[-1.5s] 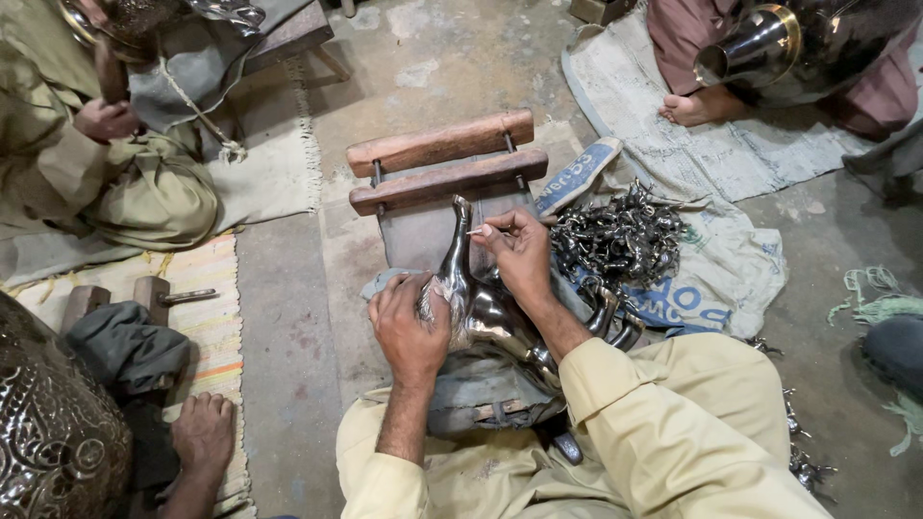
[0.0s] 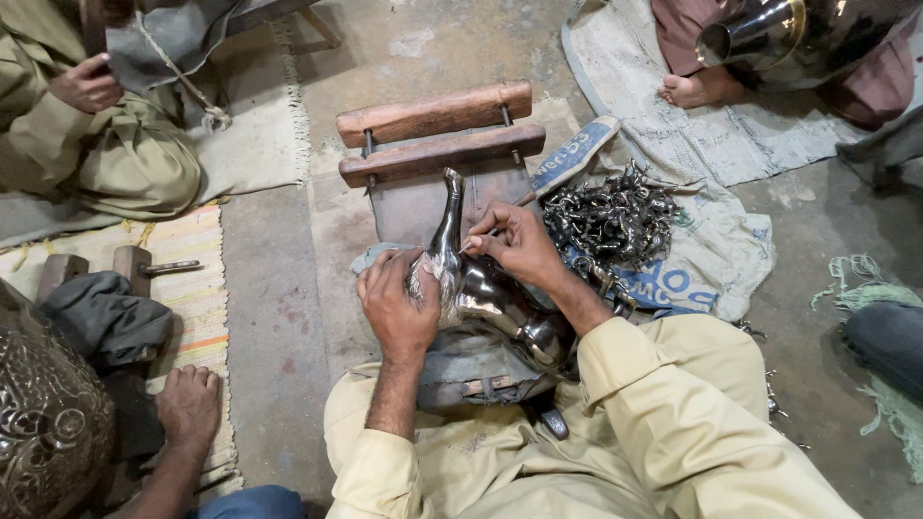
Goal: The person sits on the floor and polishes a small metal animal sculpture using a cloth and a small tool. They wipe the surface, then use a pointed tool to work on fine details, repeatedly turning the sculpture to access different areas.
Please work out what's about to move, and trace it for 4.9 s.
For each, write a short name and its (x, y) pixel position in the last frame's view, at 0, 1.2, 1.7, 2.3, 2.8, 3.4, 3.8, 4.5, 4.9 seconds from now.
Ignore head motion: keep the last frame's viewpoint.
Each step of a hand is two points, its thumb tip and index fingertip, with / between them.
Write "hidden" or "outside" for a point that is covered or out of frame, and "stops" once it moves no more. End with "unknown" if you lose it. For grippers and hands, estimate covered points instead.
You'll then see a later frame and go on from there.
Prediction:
shiny dark metal lion sculpture: (490, 297) (485, 298) (479, 297) (484, 299) (490, 297) (478, 320) stops
small pointed tool with wooden handle: (498, 229) (495, 213) (490, 224) (488, 231) (544, 213) (553, 311) (510, 247) stops
left hand: (426, 268)/(419, 251) (425, 269)/(418, 252) (420, 269)/(413, 251) (421, 269)/(415, 252) (419, 269)/(415, 251) (434, 245)/(437, 241) stops
right hand: (473, 240)/(476, 236) (472, 207)/(475, 204) (465, 222)/(468, 218) (462, 241)/(466, 238) (521, 216)/(524, 213) (527, 312)/(528, 306) (486, 251)/(490, 245) (485, 250)/(487, 245) (484, 258)/(487, 254)

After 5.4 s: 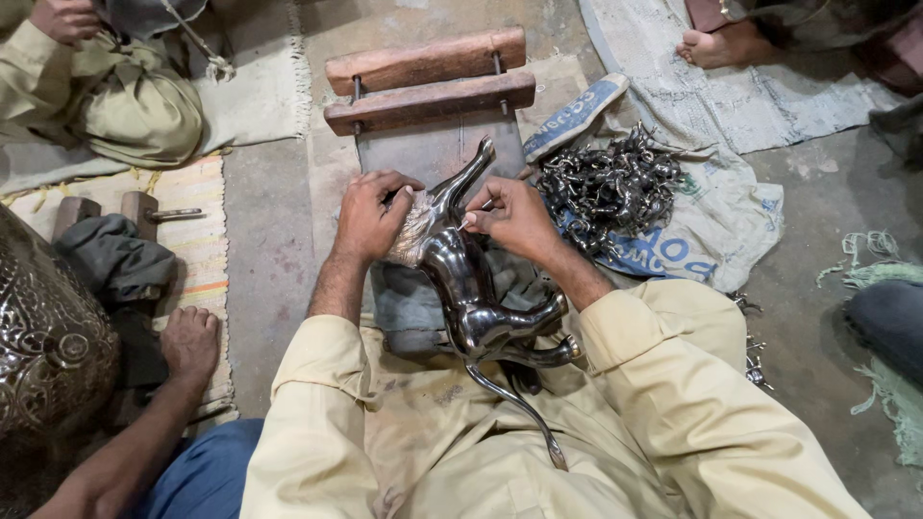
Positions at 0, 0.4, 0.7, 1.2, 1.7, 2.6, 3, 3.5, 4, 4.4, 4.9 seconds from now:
small pointed tool with wooden handle: (495, 203) (499, 217) (499, 219) (510, 233) (515, 252) (513, 265) (520, 273) (524, 279) (513, 259) (525, 253) (602, 293)
right hand: (470, 217)/(474, 211) (474, 226)/(479, 222) (477, 228)/(482, 226) (485, 244)/(489, 240) (489, 264)/(494, 260) (495, 284)/(497, 281) (501, 293)/(506, 292) (517, 302)/(519, 297) (530, 307)/(529, 297) (534, 282)/(528, 277) (567, 304)/(569, 296)

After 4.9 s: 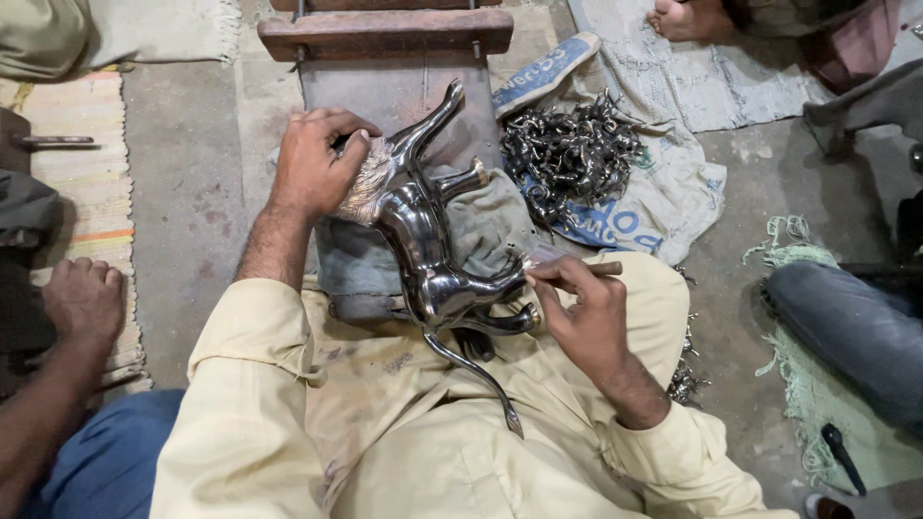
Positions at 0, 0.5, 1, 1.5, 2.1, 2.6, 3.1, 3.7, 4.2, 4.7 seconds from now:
small pointed tool with wooden handle: (573, 271) (566, 276) (534, 205) (445, 153) (447, 155) (451, 158) (457, 175) (473, 212) (475, 223) (475, 236)
right hand: (535, 281)/(538, 272) (528, 284)/(529, 276) (485, 209)/(487, 200) (420, 151)/(423, 147) (421, 161)/(423, 154) (420, 171)/(428, 164) (429, 188)/(435, 184) (445, 219)/(448, 211) (448, 230)/(450, 227) (445, 249)/(449, 244)

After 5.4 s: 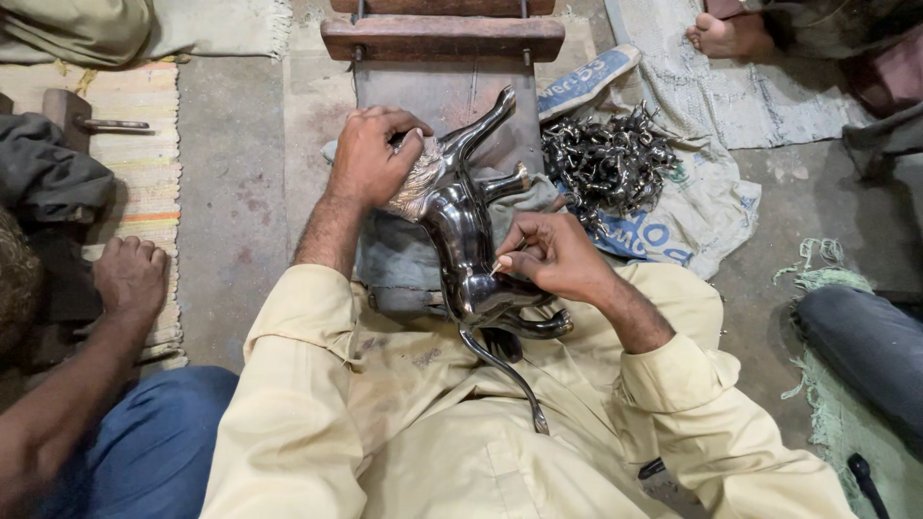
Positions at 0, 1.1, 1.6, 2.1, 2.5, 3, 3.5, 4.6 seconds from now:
shiny dark metal lion sculpture: (460, 231) (453, 230) (457, 218) (455, 192) (464, 186) (502, 193) (475, 151) (480, 161)
small pointed tool with wooden handle: (526, 242) (546, 236) (552, 238) (536, 226) (539, 244) (541, 226) hidden (476, 207)
left hand: (417, 137)/(424, 131) (412, 139)/(420, 134) (436, 319)/(436, 309) (431, 298)/(431, 312) (427, 286)/(428, 292) (464, 318)/(456, 303) (431, 260)/(418, 263) (431, 275)/(420, 277)
right hand: (503, 262)/(505, 261) (531, 261)/(531, 256) (541, 234)/(544, 230) (520, 225)/(522, 220) (530, 223)/(515, 231) (530, 213)/(512, 205) (504, 167)/(493, 157) (443, 233)/(440, 222)

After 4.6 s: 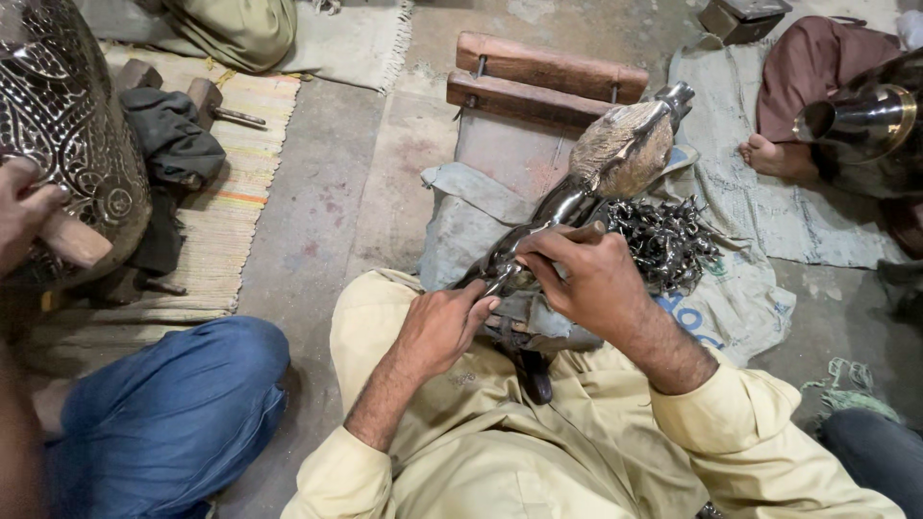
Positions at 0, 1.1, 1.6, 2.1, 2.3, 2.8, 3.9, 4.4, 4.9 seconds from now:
shiny dark metal lion sculpture: (555, 213) (555, 215) (552, 213) (557, 213) (556, 213) (549, 201) (508, 162) stops
small pointed tool with wooden handle: (560, 245) (583, 251) (572, 243) (588, 255) (588, 260) (578, 236) (517, 199) (519, 201) (522, 209)
left hand: (494, 298)/(479, 299) (489, 299)/(478, 301) (488, 299)/(480, 298) (489, 298)/(478, 302) (487, 297)/(475, 303) (483, 280)/(480, 291) (454, 254)/(445, 238) stops
right hand: (524, 261)/(525, 250) (543, 266)/(535, 260) (533, 259)/(529, 252) (549, 269)/(540, 267) (550, 275)/(544, 272) (535, 251)/(532, 243) (484, 215)/(476, 205) (488, 223)/(480, 217) (492, 226)/(484, 225)

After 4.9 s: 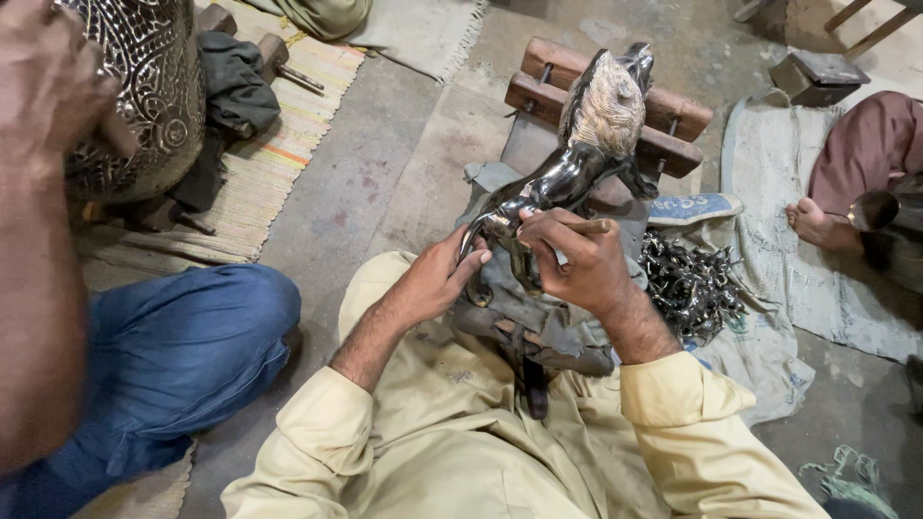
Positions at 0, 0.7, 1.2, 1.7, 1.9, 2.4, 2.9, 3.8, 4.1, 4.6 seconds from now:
shiny dark metal lion sculpture: (555, 182) (554, 180) (556, 180) (555, 180) (555, 194) (566, 215) (544, 220) stops
small pointed tool with wooden handle: (567, 226) (571, 213) (576, 219) (553, 273) (556, 278) (564, 291) (559, 251) (540, 246) (545, 251) (554, 262)
left hand: (487, 254)/(481, 243) (488, 256)/(483, 244) (487, 256)/(481, 247) (487, 259)/(478, 251) (488, 262)/(481, 260) (487, 276)/(483, 280) (451, 266)/(478, 289) (433, 317)/(460, 327) stops
right hand: (533, 237)/(526, 234) (534, 226)/(528, 219) (544, 235)/(537, 230) (524, 288)/(540, 260) (531, 298)/(541, 275) (536, 321)/(546, 295) (521, 262)/(517, 252) (510, 262)/(506, 256) (515, 269)/(510, 262) (528, 280)/(522, 272)

